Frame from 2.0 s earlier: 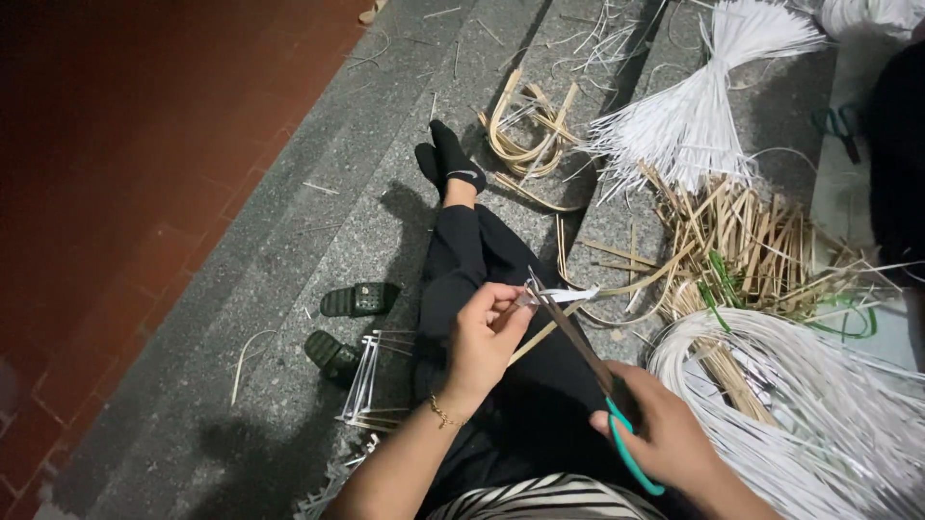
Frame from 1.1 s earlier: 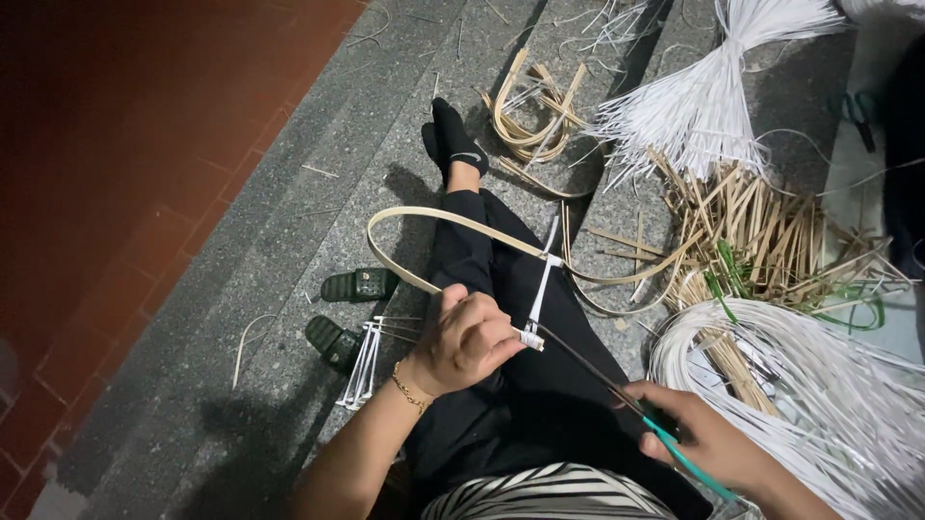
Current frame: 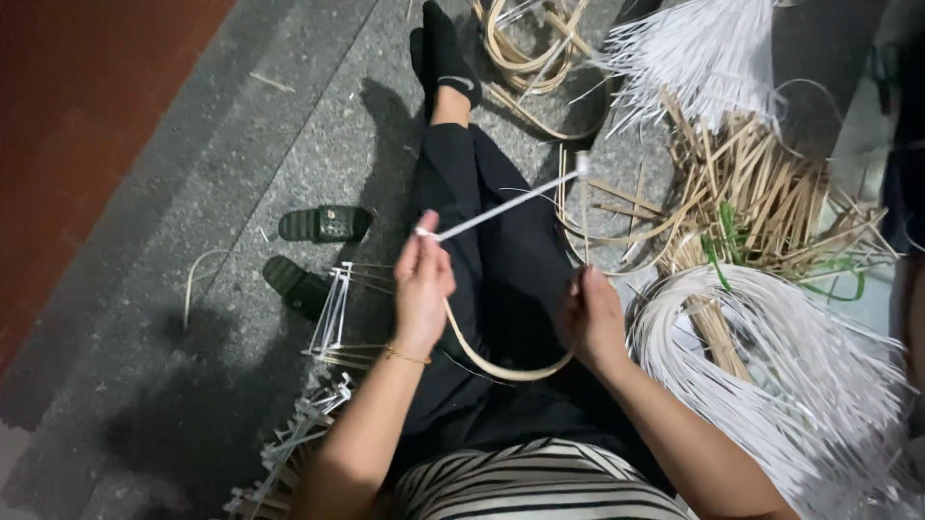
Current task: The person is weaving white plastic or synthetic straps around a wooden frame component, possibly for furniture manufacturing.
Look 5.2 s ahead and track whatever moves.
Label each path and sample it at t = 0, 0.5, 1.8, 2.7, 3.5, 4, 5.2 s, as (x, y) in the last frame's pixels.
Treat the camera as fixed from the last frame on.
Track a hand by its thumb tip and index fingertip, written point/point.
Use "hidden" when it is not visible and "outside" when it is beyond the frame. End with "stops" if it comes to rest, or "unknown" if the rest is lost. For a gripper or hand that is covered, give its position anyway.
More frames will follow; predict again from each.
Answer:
U-shaped bamboo frame with white-wrapped crossbar: (506, 282) (334, 274) hidden hidden hidden hidden hidden
long curved bamboo strip: hidden (595, 250) (521, 419) (521, 419) (521, 419) (361, 356) (371, 354)
short bamboo crossbar with bent ends: hidden hidden hidden (857, 177) (571, 326) (529, 338) (544, 345)
left hand: (436, 239)/(443, 218) (292, 296)/(269, 281) (481, 298)/(487, 281) (446, 260)/(452, 247) (495, 281)/(506, 263) (523, 290)/(529, 281) (529, 301)/(531, 286)
right hand: (597, 269)/(579, 292) (616, 273)/(622, 255) (737, 220)/(735, 218) (816, 186)/(813, 190) (567, 323)/(554, 345) (517, 343)/(521, 357) (645, 340)/(657, 342)

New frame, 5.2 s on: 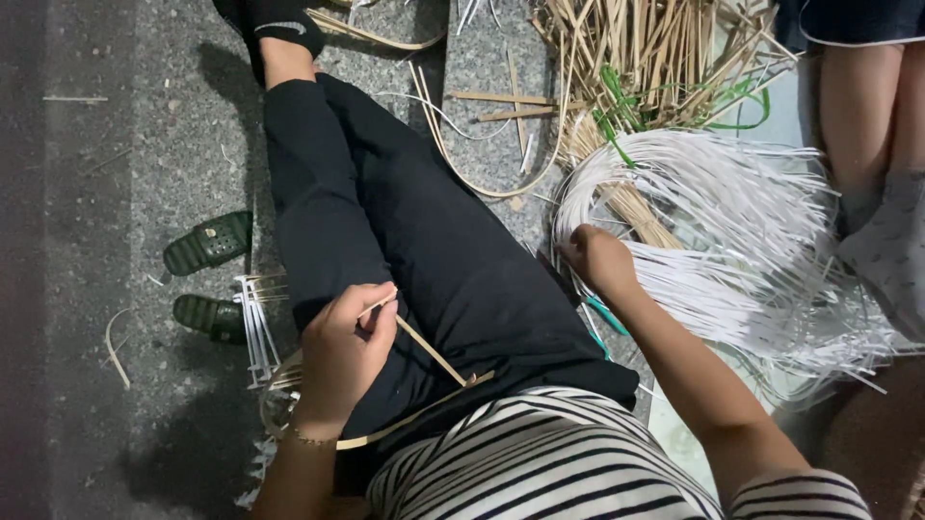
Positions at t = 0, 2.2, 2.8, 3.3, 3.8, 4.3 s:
long curved bamboo strip: (269, 404) (281, 404) (288, 397) stops
short bamboo crossbar with bent ends: (428, 348) (400, 350) (411, 353) (412, 355) (415, 350) (417, 347)
long white plastic strap: hidden (369, 222) (369, 161) (373, 164) (371, 156) (365, 151)
left hand: (396, 304)/(390, 287) (368, 299)/(354, 283) (395, 308)/(393, 301) (394, 306)/(395, 291) (399, 300)/(394, 290) (400, 298)/(398, 288)
right hand: (563, 249)/(577, 245) (653, 42)/(644, 43) (427, 315)/(413, 309) (425, 315)/(404, 301) (420, 306)/(405, 295) (412, 306)/(401, 289)

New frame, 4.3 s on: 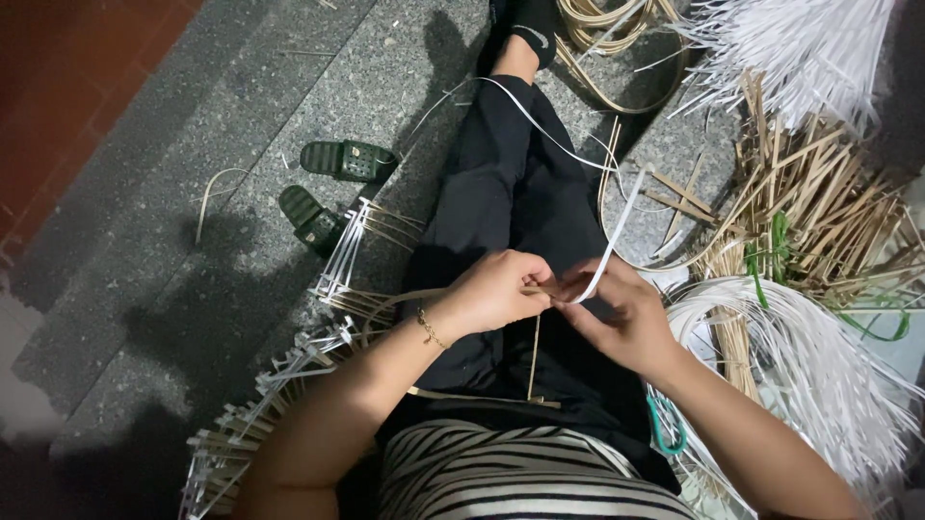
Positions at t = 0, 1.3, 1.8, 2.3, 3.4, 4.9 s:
long curved bamboo strip: (369, 326) (370, 333) (367, 336) (364, 346) (364, 351) (363, 354)
long white plastic strap: (604, 173) (607, 174) (612, 171) (547, 157) (607, 191) (672, 281)
left hand: (547, 300)/(546, 292) (555, 303)/(539, 291) (549, 292)/(535, 287) (555, 309)/(544, 299) (541, 307)/(542, 300) (522, 288)/(523, 286)
right hand: (565, 311)/(566, 292) (558, 294)/(558, 288) (563, 288)/(551, 270) (527, 263)/(540, 264) (540, 280)/(545, 289) (725, 280)/(724, 266)

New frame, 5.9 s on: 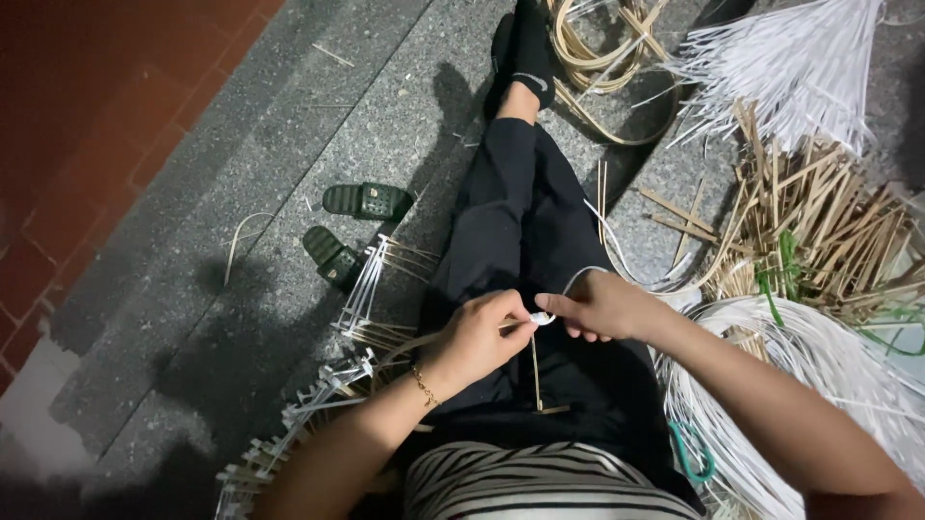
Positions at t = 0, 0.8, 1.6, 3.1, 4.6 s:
long curved bamboo strip: (380, 376) (400, 415) (391, 356) (403, 384) (421, 387)
short bamboo crossbar with bent ends: (535, 367) (527, 327) (536, 352) (582, 306) (578, 341)
long white plastic strap: (585, 272) (559, 283) (565, 321) (638, 304) (607, 311)
left hand: (534, 326)/(519, 319) (524, 306)/(525, 297) (528, 312)/(525, 298) (517, 276)/(527, 265) (509, 321)/(509, 309)
right hand: (540, 300)/(573, 329) (528, 377)/(513, 346) (574, 257)/(572, 267) (527, 351)/(517, 343) (517, 291)/(519, 311)

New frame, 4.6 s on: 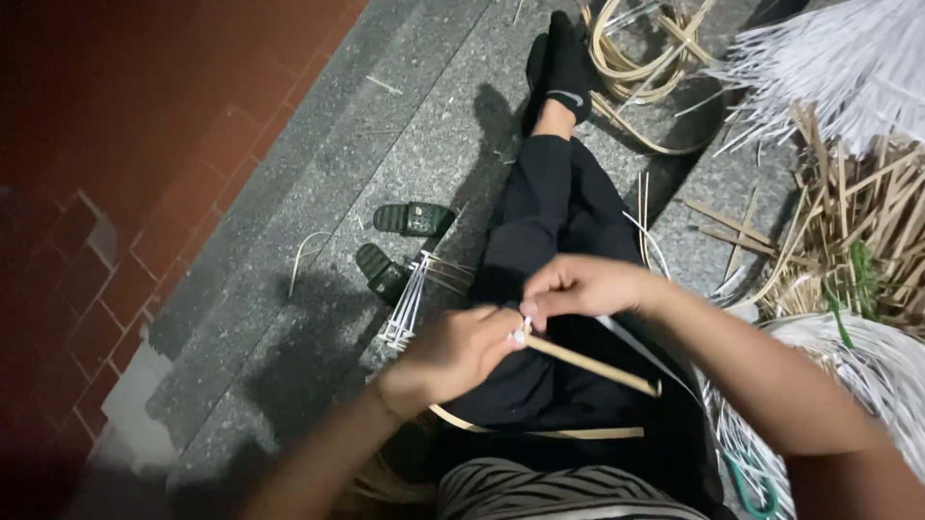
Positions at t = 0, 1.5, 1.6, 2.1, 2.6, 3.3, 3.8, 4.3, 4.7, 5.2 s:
long curved bamboo strip: (437, 410) (423, 402) (422, 402) (416, 406) (413, 408) (405, 402) (454, 407) (425, 407) (414, 419) (417, 414)
short bamboo crossbar with bent ends: (590, 364) (600, 354) (606, 356) (584, 355) (588, 337) (544, 294) (611, 393) (607, 364) (577, 325) (592, 356)
long white plastic strap: (622, 332) (532, 354) (551, 299) (557, 313) (548, 300) (543, 334) (551, 339) (541, 348) (563, 299) (555, 301)
left hand: (520, 345)/(521, 333) (528, 326)/(524, 329) (529, 343)/(530, 342) (525, 347)/(532, 343) (514, 329)/(514, 330) (494, 301)/(480, 300) (548, 359)/(544, 349) (543, 332)/(535, 329) (526, 319)/(515, 321) (534, 351)/(522, 341)
right hand: (532, 314)/(537, 333) (535, 378)/(529, 386) (562, 278)/(554, 274) (570, 313)/(572, 325) (580, 288)/(573, 307) (627, 381)/(608, 363) (569, 334)/(546, 332) (544, 369)/(532, 369) (575, 310)/(565, 314) (579, 282)/(575, 294)

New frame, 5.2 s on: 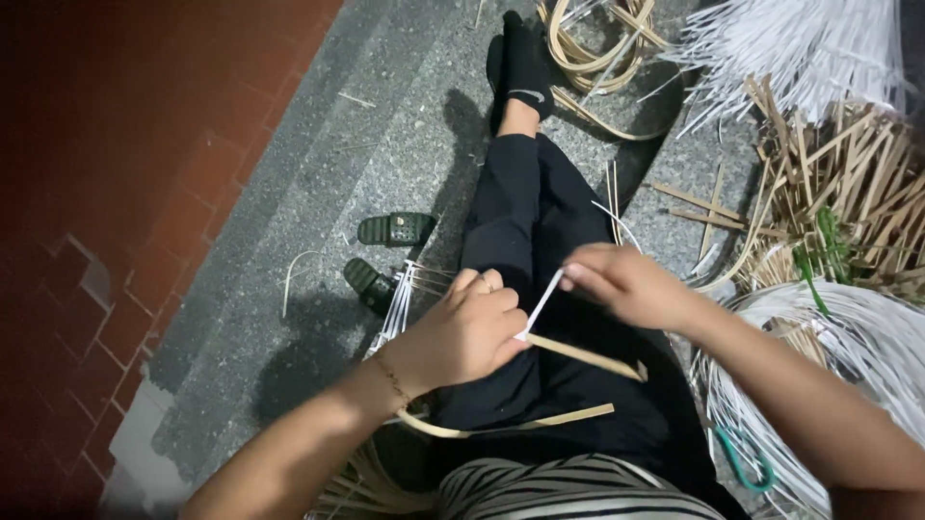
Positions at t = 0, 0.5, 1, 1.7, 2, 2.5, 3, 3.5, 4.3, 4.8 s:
long curved bamboo strip: (408, 417) (407, 415) (410, 414) (402, 415) (409, 423) (408, 423) (405, 431) (415, 441) (422, 423) (421, 418)
short bamboo crossbar with bent ends: (581, 355) (591, 373) (591, 369) (575, 329) (564, 344) (563, 338) (556, 322) (590, 413) (586, 354) (591, 368)
long white plastic strap: (545, 300) (544, 305) (543, 305) (533, 363) (543, 299) (553, 309) (541, 354) (549, 386) (548, 374) (548, 355)
left hand: (523, 351)/(511, 342) (528, 355)/(518, 351) (528, 354)/(520, 348) (522, 326)/(505, 329) (522, 347)/(511, 339) (525, 336)/(507, 336) (509, 322)/(498, 327) (544, 403)/(528, 385) (534, 345)/(517, 348) (544, 352)/(529, 349)
right hand: (569, 281)/(567, 292) (559, 289)/(556, 303) (561, 292)/(560, 302) (562, 398)/(539, 393) (566, 300)/(559, 308) (574, 324)/(561, 324) (568, 370)/(554, 362) (558, 359)/(564, 382) (564, 402)/(546, 404) (560, 373)/(549, 382)

